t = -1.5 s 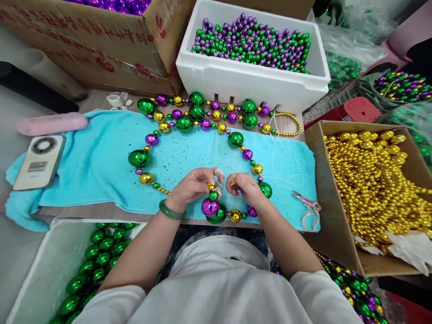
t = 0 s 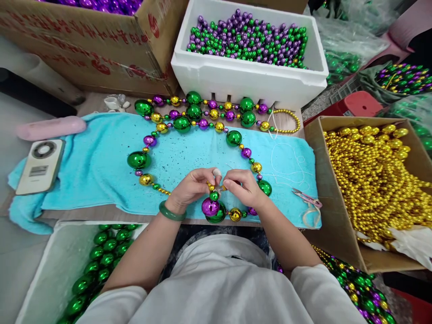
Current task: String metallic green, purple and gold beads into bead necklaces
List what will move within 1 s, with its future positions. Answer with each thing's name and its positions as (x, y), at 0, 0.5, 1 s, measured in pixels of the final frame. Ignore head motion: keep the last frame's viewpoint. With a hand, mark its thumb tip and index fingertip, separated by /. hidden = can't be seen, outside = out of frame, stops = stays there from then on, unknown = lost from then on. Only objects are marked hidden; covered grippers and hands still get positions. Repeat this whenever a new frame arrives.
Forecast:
left hand: (214, 191)/(212, 185) (214, 189)/(215, 174) (210, 193)/(204, 188)

